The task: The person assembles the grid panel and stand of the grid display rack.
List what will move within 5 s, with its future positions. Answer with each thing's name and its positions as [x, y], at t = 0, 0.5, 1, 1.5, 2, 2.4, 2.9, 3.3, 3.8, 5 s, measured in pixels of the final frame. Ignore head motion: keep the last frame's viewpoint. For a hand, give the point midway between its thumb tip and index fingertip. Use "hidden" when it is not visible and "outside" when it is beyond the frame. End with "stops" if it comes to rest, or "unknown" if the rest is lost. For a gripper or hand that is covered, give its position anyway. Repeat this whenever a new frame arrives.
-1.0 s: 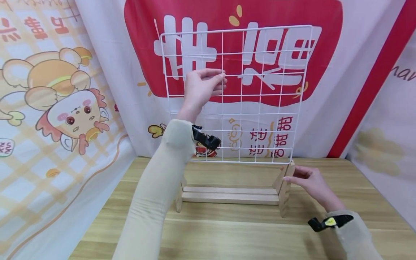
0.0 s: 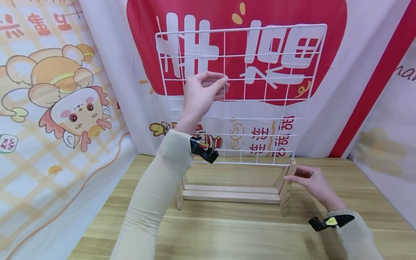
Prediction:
white wire grid panel: [236, 101] [236, 103] [236, 106] [236, 111] [236, 111] [239, 120] [237, 125] [236, 128] [237, 133] [236, 141]
left hand: [222, 77] [223, 81] [223, 85] [223, 89] [223, 90] [228, 99] [225, 105] [225, 109] [227, 114] [216, 122]
right hand: [283, 171] [283, 172] [283, 172] [283, 172] [282, 171] [283, 172] [283, 172] [283, 172] [284, 172] [300, 122]

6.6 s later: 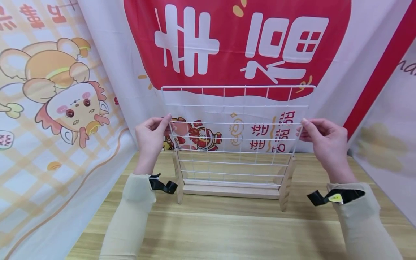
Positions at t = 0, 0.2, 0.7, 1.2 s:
left hand: [168, 117] [168, 118] [170, 122] [169, 126]
right hand: [299, 120] [299, 121] [296, 126] [296, 129]

